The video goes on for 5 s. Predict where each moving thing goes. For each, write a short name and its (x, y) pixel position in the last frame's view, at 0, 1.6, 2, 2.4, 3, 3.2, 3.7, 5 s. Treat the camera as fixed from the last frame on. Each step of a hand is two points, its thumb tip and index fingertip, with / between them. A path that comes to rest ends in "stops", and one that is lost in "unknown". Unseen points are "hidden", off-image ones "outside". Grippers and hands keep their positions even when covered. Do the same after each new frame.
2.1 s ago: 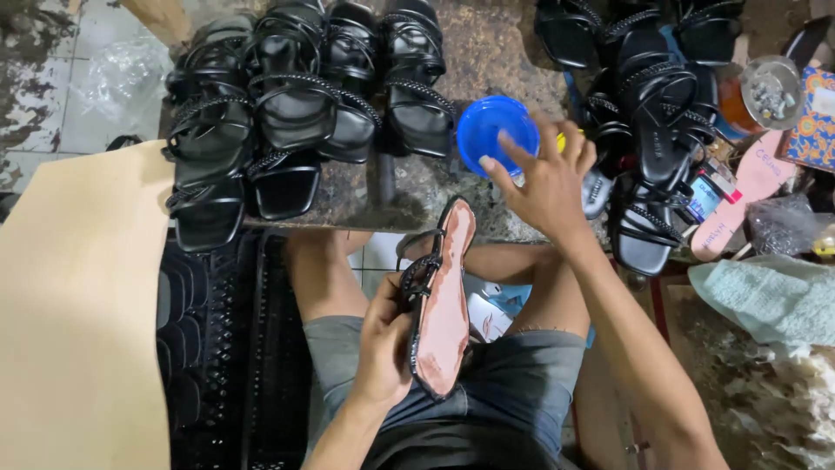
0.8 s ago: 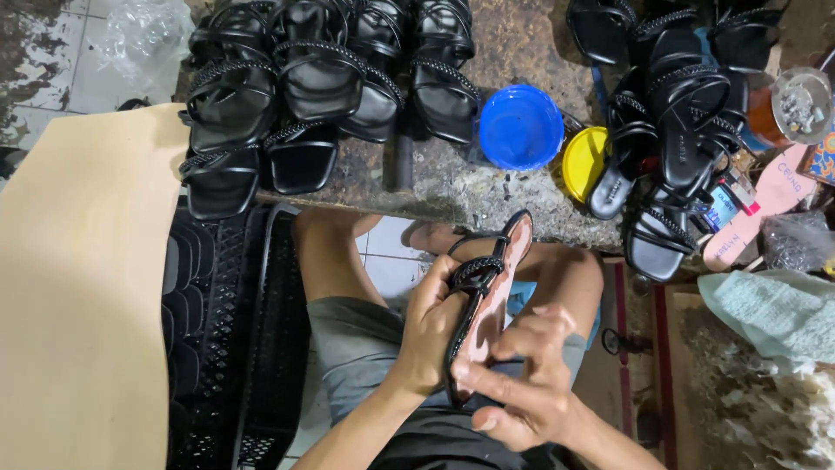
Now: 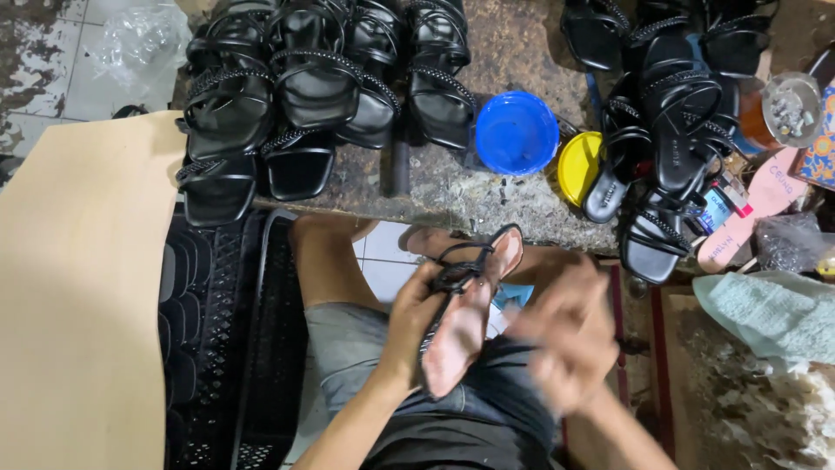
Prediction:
black strappy sandal with pink underside: (467, 311) (456, 319) (441, 314) (425, 293) (430, 252) (460, 257) (454, 292) (453, 292)
left hand: (455, 291)/(455, 288) (414, 282)/(488, 264) (403, 286)/(466, 270) (382, 298)/(470, 278) (452, 209)/(558, 172) (480, 194)/(588, 155) (410, 259)/(471, 243) (399, 256)/(476, 239)
right hand: (538, 358)/(508, 322) (514, 343)/(513, 258) (455, 360)/(481, 270) (461, 310)/(488, 225) (545, 167)/(542, 159) (520, 292)/(494, 245) (456, 410)/(420, 348) (479, 412)/(451, 335)

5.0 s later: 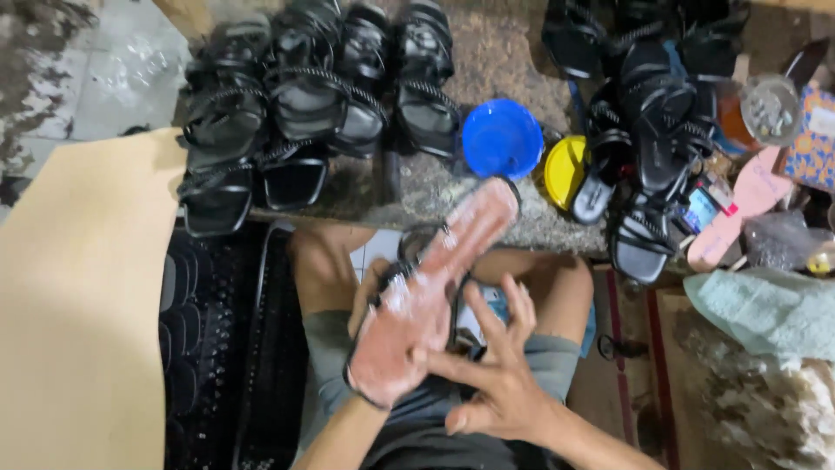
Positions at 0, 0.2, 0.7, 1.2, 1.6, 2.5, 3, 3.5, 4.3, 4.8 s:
black strappy sandal with pink underside: (428, 292) (438, 300) (422, 323) (434, 296) outside hidden hidden hidden hidden hidden
left hand: (380, 262)/(451, 244) (393, 276)/(468, 258) (372, 282)/(439, 269) (389, 255)/(419, 246) (439, 262)/(434, 240) unknown
right hand: (456, 405)/(428, 334) (436, 399)/(436, 314) (533, 252)/(526, 219) (557, 296)/(559, 217) outside unknown

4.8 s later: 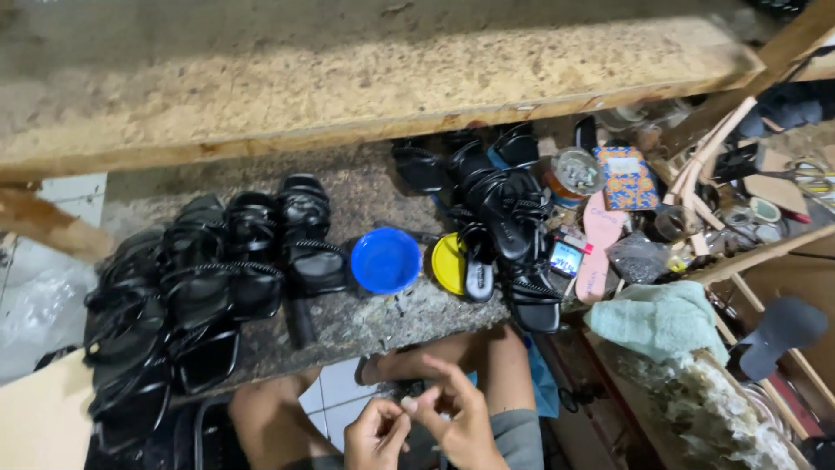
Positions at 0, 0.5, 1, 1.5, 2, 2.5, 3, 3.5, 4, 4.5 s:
black strappy sandal with pink underside: (475, 255) (475, 255) (483, 221) (366, 384) (360, 418) (391, 407) (370, 463) (364, 450) (382, 467) outside
left hand: (407, 412)/(403, 422) (408, 425)/(393, 404) (416, 439)/(416, 443) (334, 424)/(376, 348) (364, 460)/(315, 386) (393, 454)/(341, 393) (317, 457)/(350, 388) outside/(326, 380) outside/(341, 424) outside/(344, 433)
right hand: (409, 399)/(420, 358) (447, 281)/(464, 244) (473, 229)/(486, 203) (403, 451)/(424, 393) (400, 432)/(416, 369) (401, 380)/(409, 318) (366, 308)/(366, 261) (389, 308)/(380, 310) outside/(366, 416) outside/(383, 422)

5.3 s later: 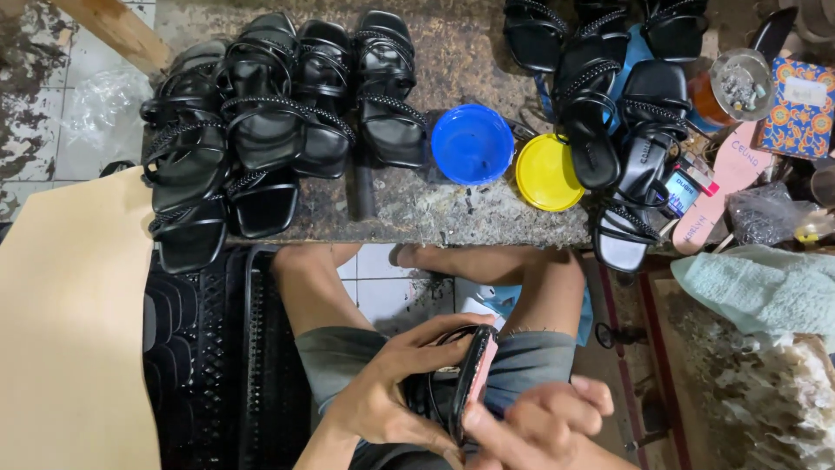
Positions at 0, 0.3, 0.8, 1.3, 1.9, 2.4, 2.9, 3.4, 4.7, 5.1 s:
black strappy sandal with pink underside: (471, 388) (477, 388) (480, 387) (468, 384) (451, 375) (414, 358) (450, 373) (468, 384) (455, 382) (460, 354)
left hand: (455, 453)/(474, 337) (460, 457)/(478, 334) (462, 445)/(486, 333) (451, 443)/(477, 326) (433, 396)/(467, 300) (386, 332)/(420, 276) (426, 358)/(471, 291) (451, 390)/(484, 315) (427, 371)/(474, 300) (375, 298)/(416, 358)
right hand: (492, 442)/(472, 412) (498, 441)/(476, 407) (526, 433)/(510, 413) (490, 438)/(478, 396) (472, 451)/(467, 373) (466, 183)/(479, 150) (482, 413)/(457, 356) (504, 408)/(486, 333) (519, 420)/(512, 373) (521, 305)/(584, 212)

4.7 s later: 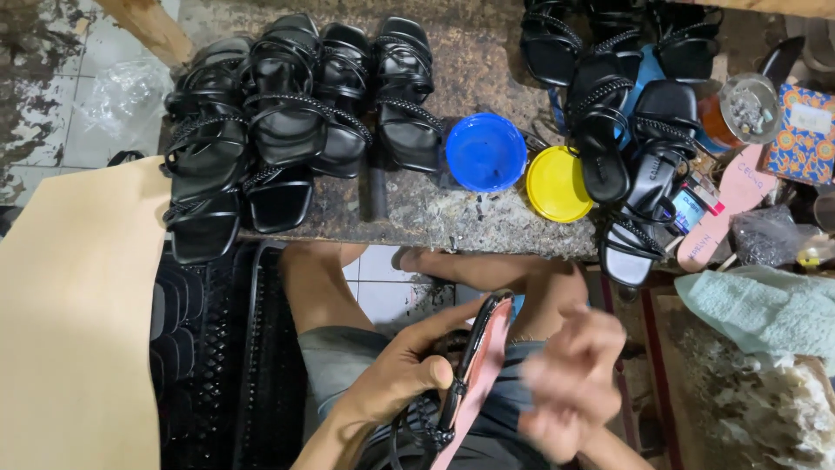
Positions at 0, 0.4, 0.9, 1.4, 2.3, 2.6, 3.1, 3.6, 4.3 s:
black strappy sandal with pink underside: (470, 381) (472, 356) (414, 340) (442, 353) (475, 358) (475, 358) (474, 356) (477, 359) (441, 339)
left hand: (447, 368)/(489, 303) (389, 296)/(426, 359) (382, 335)/(411, 317) (398, 364)/(425, 328) (424, 394)/(473, 349) (430, 387)/(474, 354) (435, 379)/(438, 415) (441, 382)/(483, 366) (413, 345)/(446, 290)
right hand: (533, 421)/(527, 375) (536, 310)/(600, 223) (466, 192)/(477, 156) (508, 305)/(521, 335) (531, 425)/(495, 354) (513, 424)/(494, 358) (495, 410)/(487, 352) (493, 439)/(508, 356) (490, 371)/(531, 317)

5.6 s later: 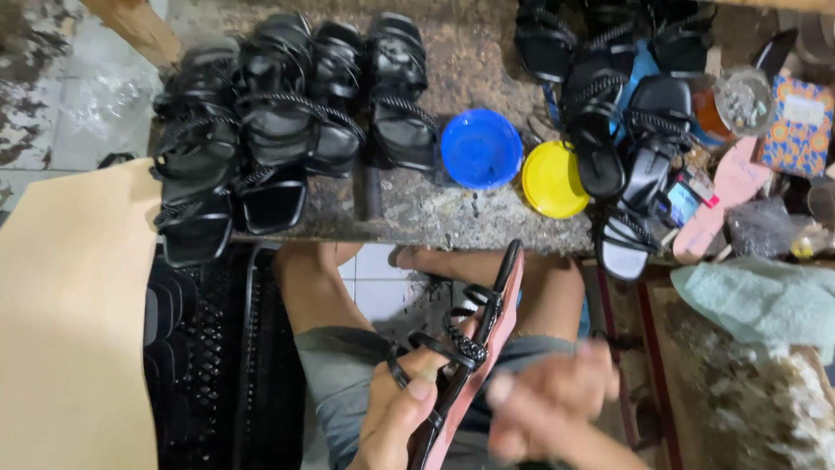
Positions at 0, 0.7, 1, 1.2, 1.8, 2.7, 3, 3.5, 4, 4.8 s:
black strappy sandal with pink underside: (470, 359) (478, 360) (476, 361) (475, 359) (472, 356) (471, 349) (467, 349) (463, 352) (425, 326) (454, 330)
left hand: (422, 385)/(447, 346) (442, 392)/(489, 351) (437, 392)/(482, 330) (433, 384)/(483, 330) (438, 373)/(488, 344) (439, 375)/(485, 373) (436, 368)/(491, 362) (436, 356)/(458, 394) (396, 324)/(438, 301) (421, 331)/(469, 316)
right hand: (499, 453)/(484, 381) (504, 436)/(485, 376) (503, 446)/(494, 382) (498, 462)/(479, 397) (497, 445)/(476, 378) (502, 448)/(480, 397) (486, 450)/(462, 391) (483, 465)/(464, 400) (477, 199)/(486, 169) (468, 435)/(446, 380)

